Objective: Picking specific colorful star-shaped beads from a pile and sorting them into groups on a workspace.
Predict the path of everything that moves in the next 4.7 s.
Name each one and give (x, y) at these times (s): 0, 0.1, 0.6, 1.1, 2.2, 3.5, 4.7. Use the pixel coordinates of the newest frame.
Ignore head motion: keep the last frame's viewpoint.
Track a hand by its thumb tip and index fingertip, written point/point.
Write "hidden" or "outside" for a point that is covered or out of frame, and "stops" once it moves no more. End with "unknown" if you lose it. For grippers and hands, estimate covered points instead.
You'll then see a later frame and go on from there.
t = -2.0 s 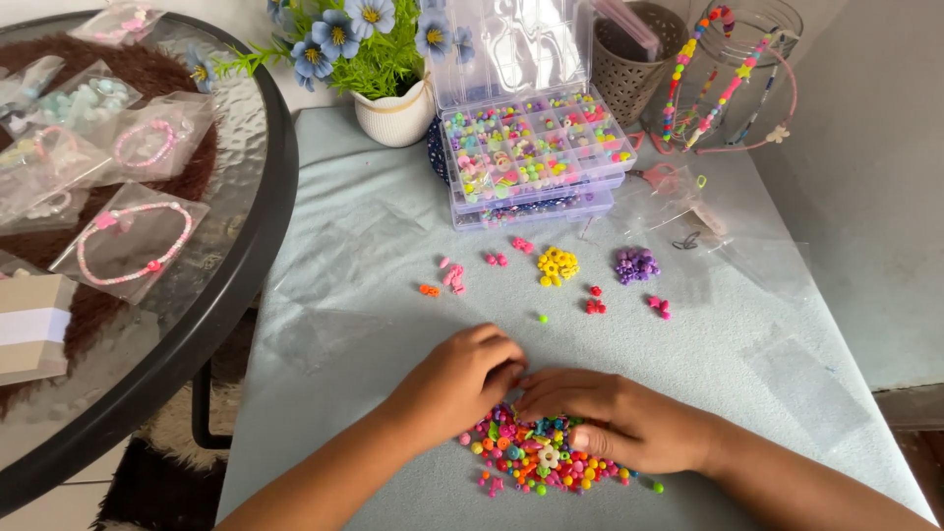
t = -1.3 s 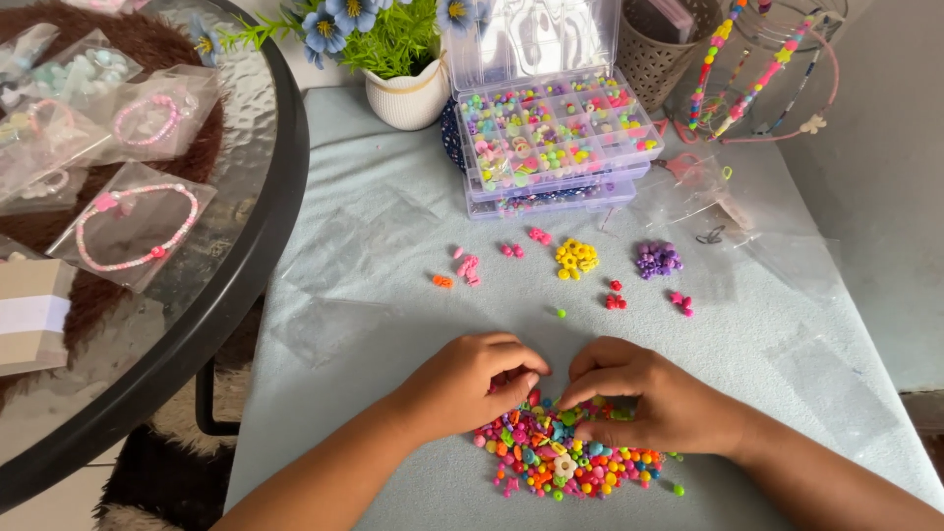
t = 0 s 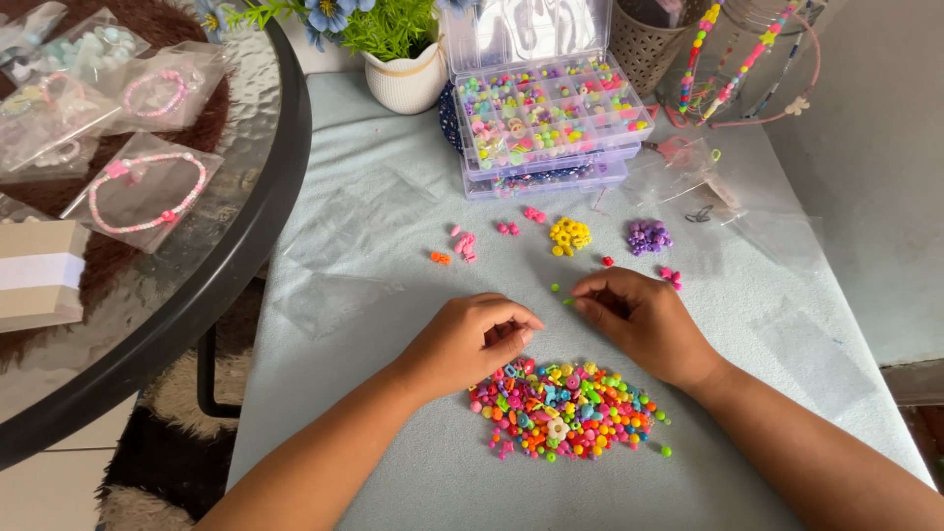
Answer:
green bead: hidden hidden hidden hidden (543, 324) (549, 296) hidden
left hand: (526, 333)/(533, 330) (529, 335)/(535, 331) (535, 345)/(540, 335) (540, 374)/(540, 365) (526, 342)/(533, 336) (541, 361)/(543, 351) (540, 360)/(548, 348)
right hand: (583, 312)/(577, 301) (587, 305)/(576, 294) (598, 313)/(573, 313) (600, 354)/(562, 374) (600, 335)/(560, 335) (579, 382)/(575, 371) (632, 350)/(633, 357)

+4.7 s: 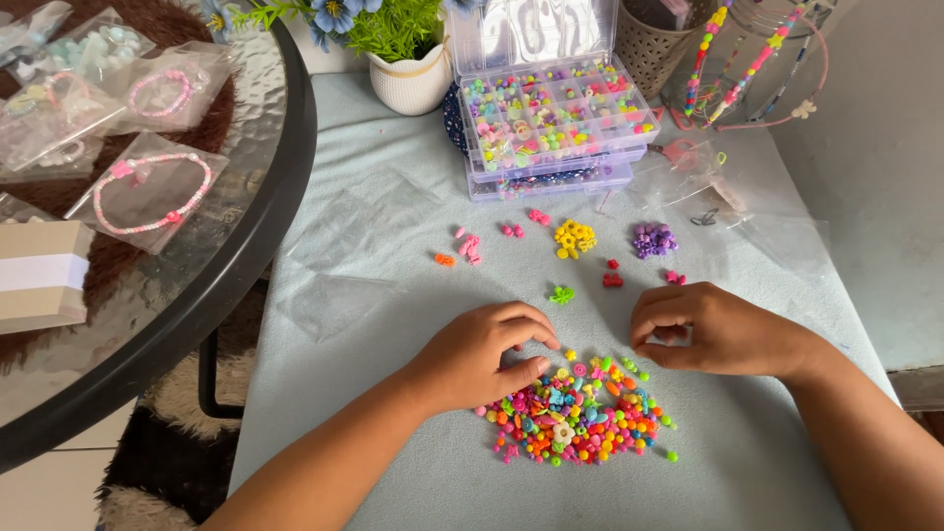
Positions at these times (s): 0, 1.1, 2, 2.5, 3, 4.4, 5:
green bead: hidden (600, 363) (600, 363) (585, 331) (575, 317) hidden hidden
left hand: (546, 362)/(554, 350) (548, 358)/(551, 350) (555, 364)/(565, 339) (555, 367)/(567, 350) (552, 367)/(565, 350) (547, 405)/(556, 388) (535, 403)/(533, 392)
right hand: (638, 353)/(639, 359) (613, 330)/(592, 315) (603, 344)/(580, 336) (596, 339)/(587, 326) (599, 326)/(579, 324) (603, 368)/(576, 359) (602, 360)/(575, 350)

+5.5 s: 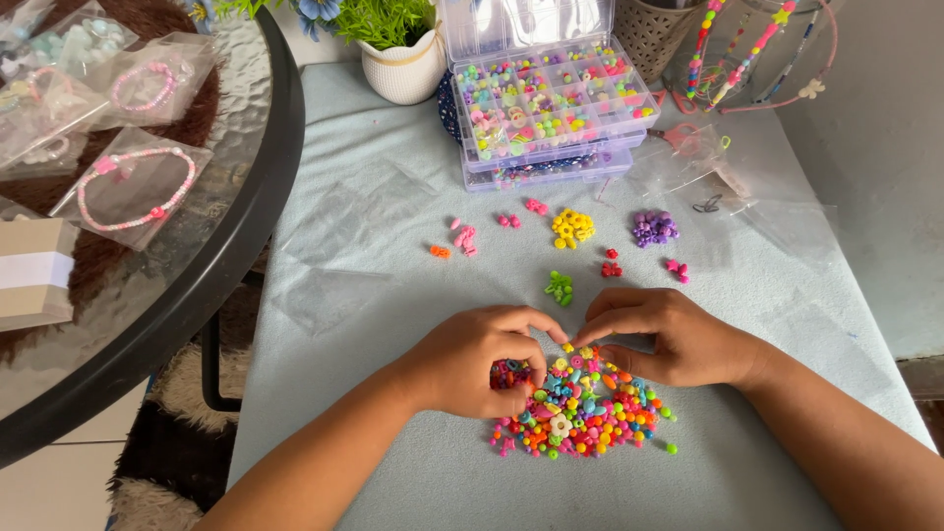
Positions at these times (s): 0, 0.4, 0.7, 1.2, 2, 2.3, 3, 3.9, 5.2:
light green bead: hidden (539, 392) (540, 323) (544, 301) hidden hidden hidden hidden hidden
green star bead: hidden hidden hidden hidden hidden hidden (594, 379) (620, 301) (600, 289)
left hand: (528, 394)/(529, 387) (538, 397)/(531, 386) (532, 326)/(534, 321) (527, 327)/(539, 311) (530, 346)/(541, 342) (532, 357)/(543, 349) stops
right hand: (600, 350)/(572, 343) (600, 350)/(573, 343) (599, 350)/(571, 343) (600, 350)/(573, 340) (592, 352)/(574, 345) (595, 397)/(585, 388) (595, 389)/(582, 381) (624, 303)/(611, 295) (601, 311)/(600, 287)

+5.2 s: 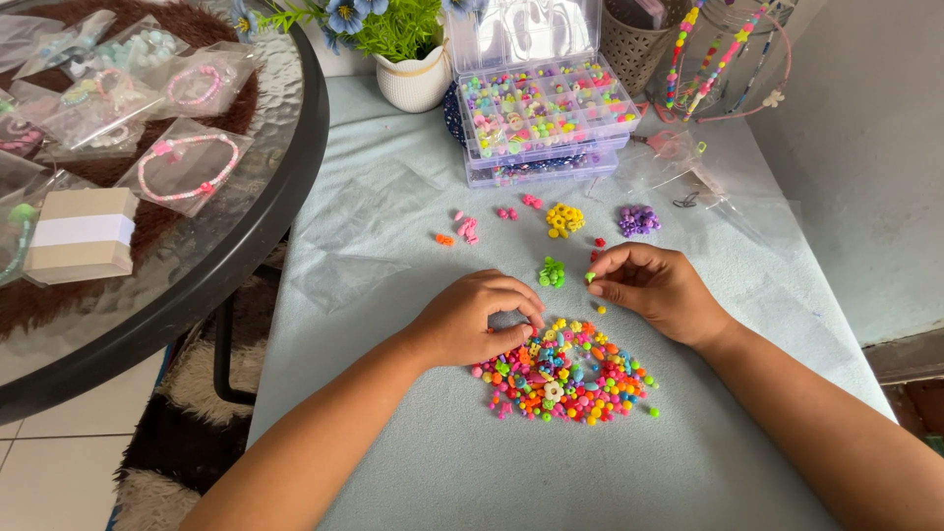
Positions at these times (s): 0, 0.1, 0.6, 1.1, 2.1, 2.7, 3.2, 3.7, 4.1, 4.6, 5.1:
green star bead: (590, 276) (591, 274) (565, 261) (565, 261) (565, 261) hidden hidden hidden hidden hidden hidden
yellow star bead: hidden hidden (576, 326) (574, 326) (605, 249) (578, 226) (575, 231) hidden hidden hidden hidden
yellow star bead: hidden hidden hidden hidden (564, 323) (564, 323) (564, 323) (564, 324) (572, 292) (585, 240) (571, 243)
left hand: (530, 328)/(537, 330) (529, 328)/(536, 330) (531, 329)/(537, 330) (536, 334)/(540, 329) (542, 343)/(550, 327) (553, 374)/(559, 337) (551, 370)/(560, 338) (552, 358)/(549, 341) stops
right hand: (591, 296)/(590, 274) (592, 293)/(593, 272) (604, 275)/(586, 257) (584, 326)/(568, 320) (612, 257)/(616, 246) (598, 253)/(586, 239) (598, 259)/(580, 246) (568, 332)/(559, 312) (581, 302)/(573, 296) (607, 235)/(602, 224) (617, 247)/(584, 247)

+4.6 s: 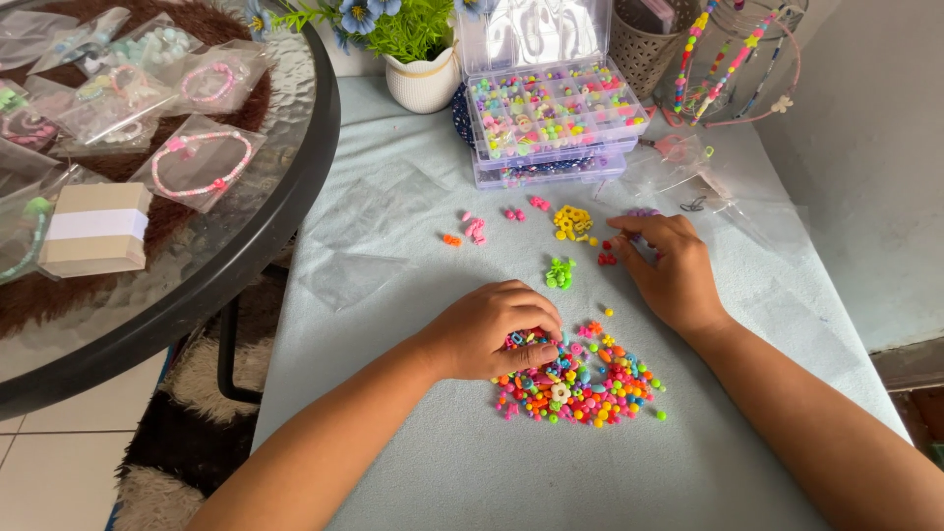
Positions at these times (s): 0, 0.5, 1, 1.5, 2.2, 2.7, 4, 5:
yellow star bead: hidden hidden hidden (609, 251) (599, 248) (590, 226) stops
left hand: (558, 355)/(554, 343) (558, 354)/(554, 341) (560, 354)/(555, 340) (559, 355)/(555, 342) (560, 355)/(555, 340) (559, 356)/(554, 339) (527, 339)/(547, 335) (466, 348)/(486, 317)
right hand: (615, 238)/(610, 226) (625, 250)/(591, 249) (622, 250)/(585, 243) (607, 259)/(599, 236) (628, 243)/(604, 242) (633, 253)/(600, 225) (595, 303)/(578, 301) (599, 305)/(578, 300)

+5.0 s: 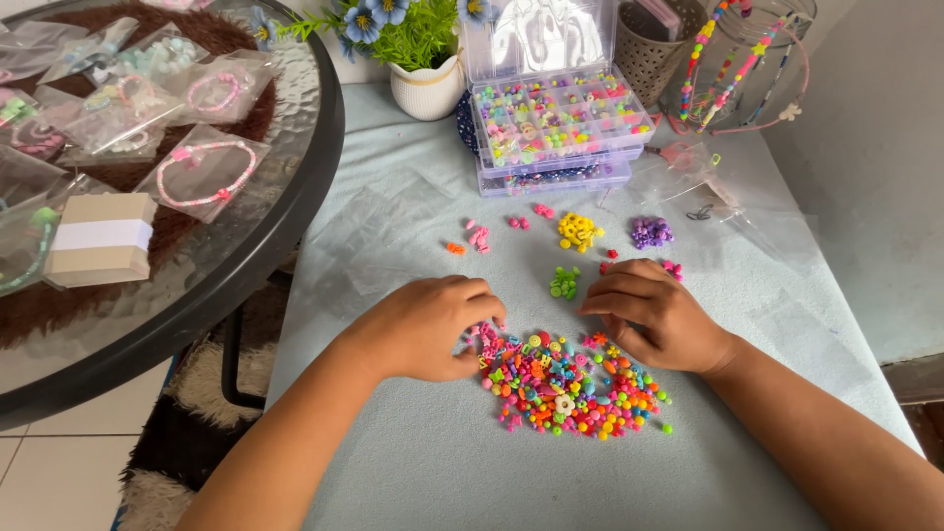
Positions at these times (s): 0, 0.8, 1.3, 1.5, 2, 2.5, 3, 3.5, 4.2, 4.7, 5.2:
hot pink star bead: hidden hidden (497, 328) (496, 327) (515, 308) (520, 299) (524, 303) (534, 304) (655, 284) (665, 265) (665, 271)
left hand: (468, 358)/(488, 327) (486, 339)/(492, 332) (487, 337)/(483, 331) (490, 334)/(484, 329) (514, 313)/(510, 308) (505, 298)/(507, 296) (511, 296)/(521, 285) (510, 310)/(528, 306) (645, 279)/(632, 294) (647, 264)/(662, 258) (526, 341)/(535, 324)
right hand: (603, 316)/(581, 310) (606, 311)/(582, 307) (605, 309)/(584, 306) (617, 299)/(589, 297) (634, 283)/(608, 279) (675, 245)/(649, 244) (672, 247)/(646, 244) (690, 237)/(666, 233) (790, 216)/(771, 200) (755, 206)/(731, 199) (689, 231)/(664, 232)

